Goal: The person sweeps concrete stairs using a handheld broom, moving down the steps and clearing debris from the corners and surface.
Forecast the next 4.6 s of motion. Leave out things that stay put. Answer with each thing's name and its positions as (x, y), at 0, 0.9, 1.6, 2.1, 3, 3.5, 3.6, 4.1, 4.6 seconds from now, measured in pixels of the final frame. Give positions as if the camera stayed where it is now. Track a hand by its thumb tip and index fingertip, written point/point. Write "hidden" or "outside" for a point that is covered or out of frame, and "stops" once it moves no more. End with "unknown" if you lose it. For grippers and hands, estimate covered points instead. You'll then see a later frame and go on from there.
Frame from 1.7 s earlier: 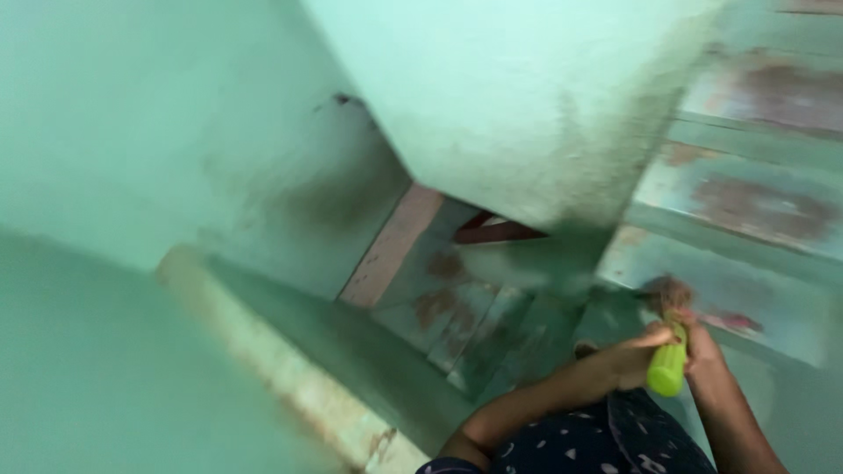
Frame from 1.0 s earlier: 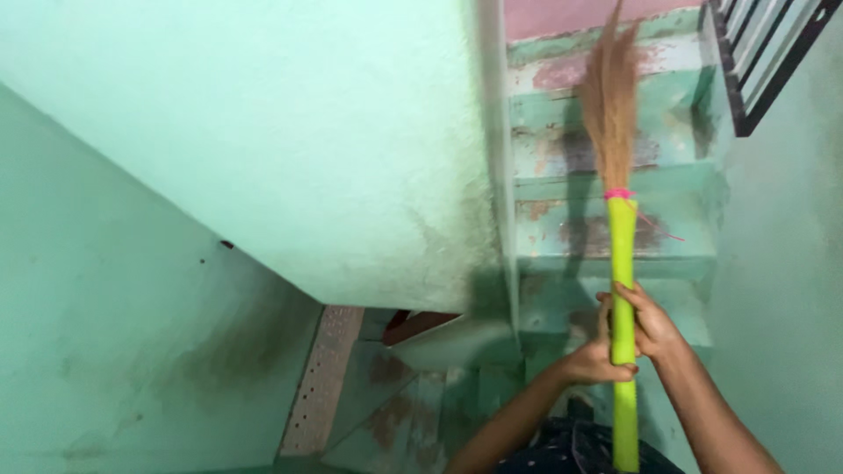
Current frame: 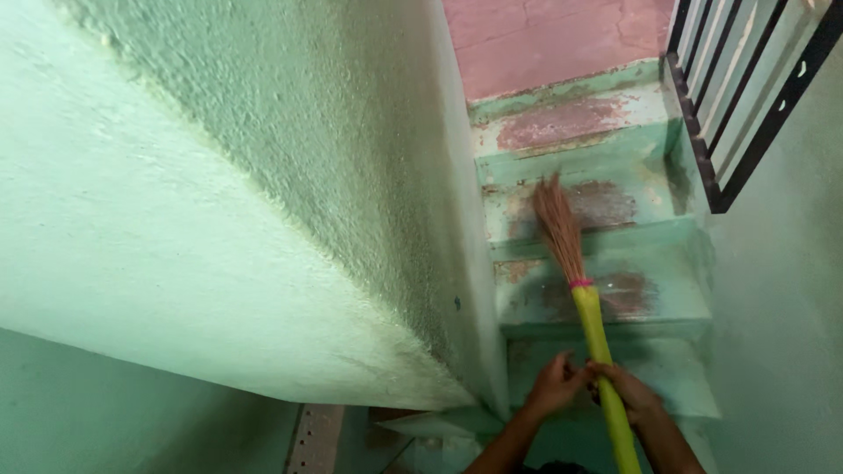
grass broom with lime-green handle: (585, 295) (512, 288) (557, 282) (557, 298) (554, 285) (556, 280) (567, 281) (528, 296) (620, 281)
left hand: (590, 371)/(570, 350) (520, 346)/(524, 342) (513, 349)/(509, 344) (534, 348)/(536, 341) (515, 350)/(522, 347) (494, 344)/(499, 340) (493, 344)/(498, 339) (514, 349)/(517, 342) (516, 354)/(515, 345)
right hand: (588, 361)/(582, 365) (521, 341)/(517, 346) (545, 333)/(544, 338) (557, 342)/(554, 351) (560, 328)/(558, 337) (557, 326)/(555, 331) (550, 334)/(550, 339) (534, 341)/(534, 350) (574, 321)/(571, 326)

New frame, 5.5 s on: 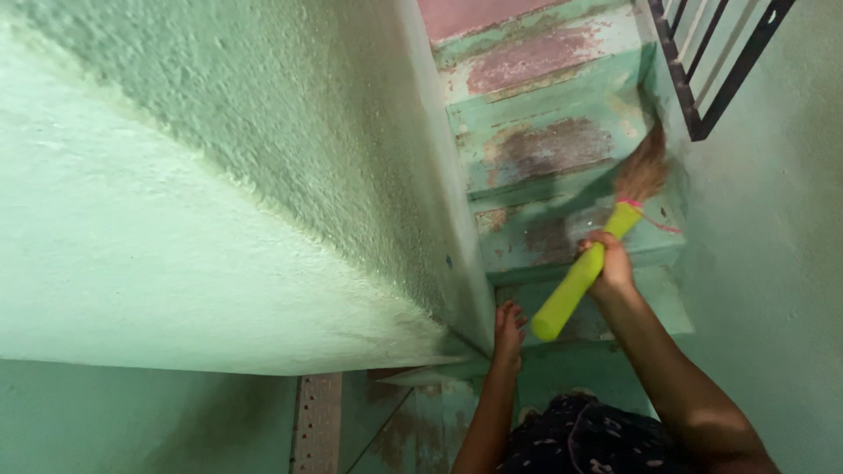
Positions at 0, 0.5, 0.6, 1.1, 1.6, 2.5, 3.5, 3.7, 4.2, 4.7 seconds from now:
grass broom with lime-green handle: (626, 215) (602, 193) (608, 224) (622, 247) (600, 239) (620, 233) (556, 229) (578, 242) (608, 244) (567, 221)
left hand: (514, 304)/(515, 295) (536, 300)/(536, 294) (540, 300)/(540, 295) (568, 298)/(569, 293) (604, 294)/(606, 287) (571, 291)/(572, 285) (537, 295)/(539, 290) (538, 292)/(540, 287) (566, 290)/(568, 286) (559, 297)/(561, 291)
right hand: (596, 233)/(597, 238) (595, 257)/(593, 261) (594, 279)/(593, 288) (621, 317)/(619, 322) (641, 323)/(667, 329) (679, 325)/(696, 321) (631, 285)/(632, 279) (676, 306)/(670, 287) (720, 327)/(727, 308) (613, 290)/(628, 282)

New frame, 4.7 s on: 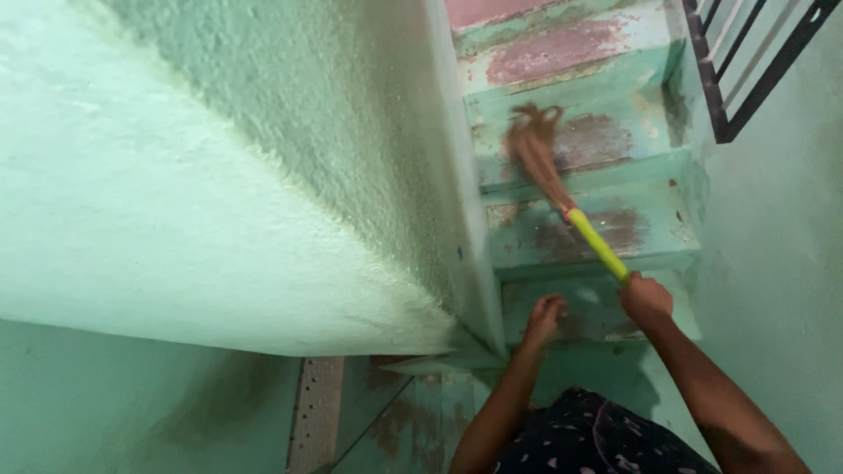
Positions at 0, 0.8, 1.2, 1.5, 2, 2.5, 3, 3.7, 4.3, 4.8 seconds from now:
grass broom with lime-green handle: (576, 217) (617, 264) (641, 305) (635, 324) (668, 360) (688, 412) (660, 366) (692, 390) (710, 384) (717, 361)
left hand: (563, 292)/(565, 287) (594, 293)/(590, 286) (589, 257)/(575, 262) (589, 261)/(570, 276) (631, 291)/(638, 303) (660, 332)/(666, 346) (603, 255)/(594, 253) (524, 185)/(537, 184) (502, 202)/(512, 209) (570, 260)/(556, 257)
right hand: (617, 289)/(633, 281) (705, 346)/(730, 331) (735, 413)/(771, 412) (729, 434)/(762, 439) (700, 347)/(720, 352) (628, 357)/(642, 333) (656, 385)/(660, 359) (687, 416)/(698, 394) (711, 410)/(732, 405) (716, 384)/(737, 378)

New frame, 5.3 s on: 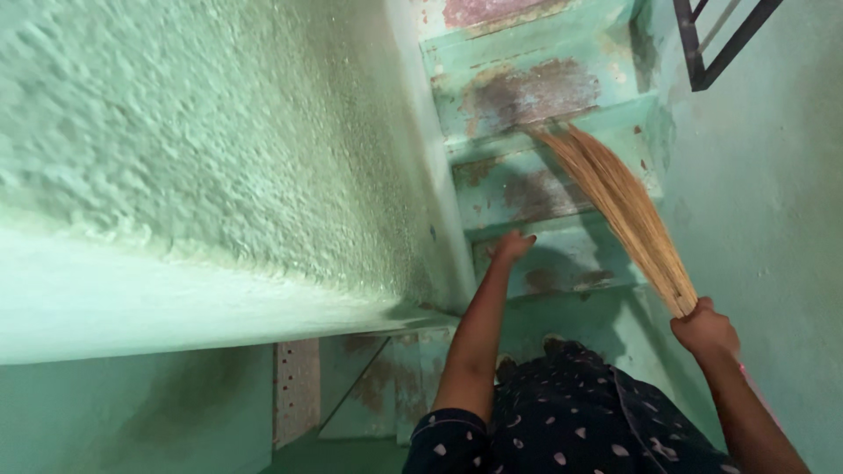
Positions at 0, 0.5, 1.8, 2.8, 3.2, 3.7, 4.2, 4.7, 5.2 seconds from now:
grass broom with lime-green handle: (678, 296) (668, 291) (595, 209) (601, 180) (615, 182) (524, 207) (612, 215) (541, 210) (502, 230)
left hand: (540, 226)/(523, 228) (517, 220)/(499, 220) (593, 201)/(596, 194) (539, 259)/(538, 254) (533, 259)/(534, 256) (535, 266)/(535, 262) (520, 285)/(524, 283) (508, 306)/(512, 303) (513, 309)/(518, 305)
right hand: (678, 322)/(697, 311) (668, 316)/(686, 301) (650, 312)/(666, 317) (634, 269)/(657, 264) (597, 269)/(618, 265) (595, 273)/(598, 265) (645, 312)/(664, 306) (530, 300)/(530, 290) (522, 321)/(523, 326)

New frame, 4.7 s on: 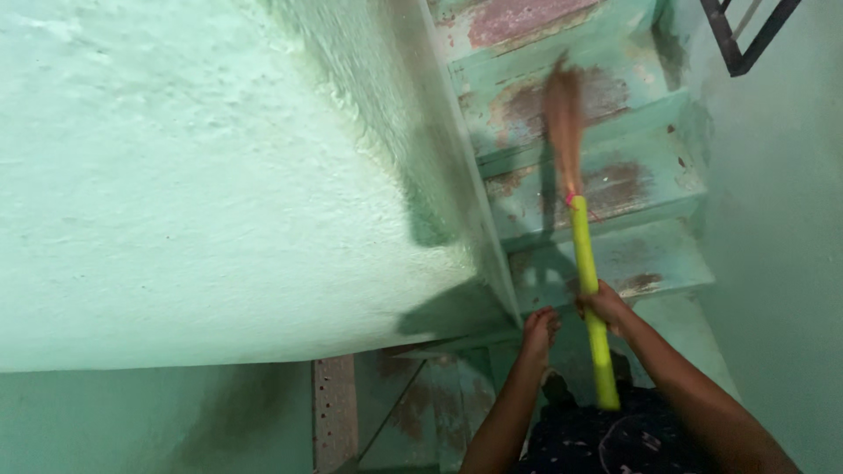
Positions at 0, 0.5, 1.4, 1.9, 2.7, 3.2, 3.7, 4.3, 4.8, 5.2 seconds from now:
grass broom with lime-green handle: (577, 207) (538, 230) (715, 241) (568, 281) (580, 274) (585, 286) (561, 273) (576, 288) (614, 285) (615, 256)
left hand: (552, 305)/(555, 302) (557, 308)/(560, 304) (659, 363)/(655, 360) (625, 364)/(629, 359) (593, 373)/(598, 378) (592, 377)/(600, 377) (578, 379)/(596, 377) (566, 386)/(582, 380) (590, 379)/(608, 376) (590, 381)/(609, 378)
right hand: (573, 297)/(572, 288) (567, 319)/(568, 325) (694, 336)/(696, 335) (630, 360)/(628, 354) (620, 380)/(623, 374) (617, 386)/(622, 378) (586, 365)/(587, 364) (618, 375)/(619, 379) (621, 388)/(623, 392) (610, 334)/(612, 344)

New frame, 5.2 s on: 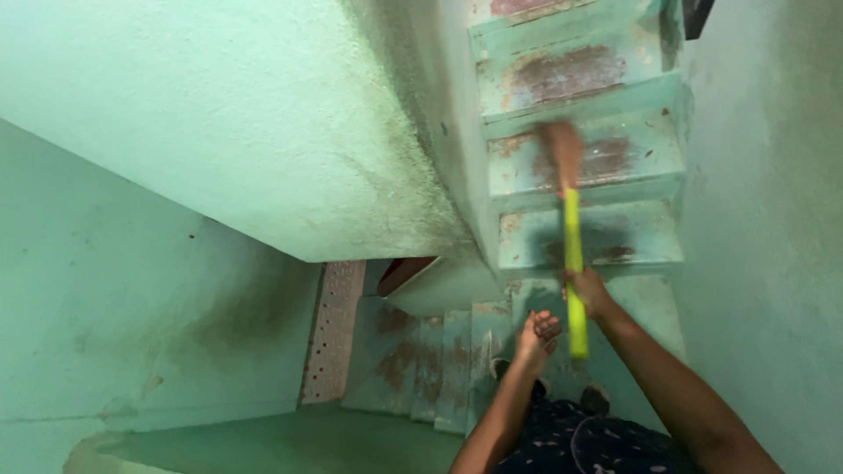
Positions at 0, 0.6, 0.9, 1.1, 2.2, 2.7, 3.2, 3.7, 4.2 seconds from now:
grass broom with lime-green handle: (570, 198) (565, 254) (580, 211) (534, 216) (527, 227) (550, 243) (605, 192) (535, 217) (617, 213)
left hand: (531, 306)/(550, 308) (554, 301)/(560, 300) (539, 304)/(550, 302) (534, 300)/(554, 298) (541, 316)/(560, 319) (535, 316)/(552, 319) (534, 319)/(554, 323) (548, 318)/(567, 324) (544, 319)/(557, 322)
right hand: (556, 268)/(558, 278) (594, 324)/(594, 329) (597, 312)/(596, 311) (575, 316)/(575, 320) (571, 318)/(580, 319) (576, 314)/(580, 323) (602, 282)/(607, 292) (578, 308)/(588, 303) (598, 283)/(603, 296)

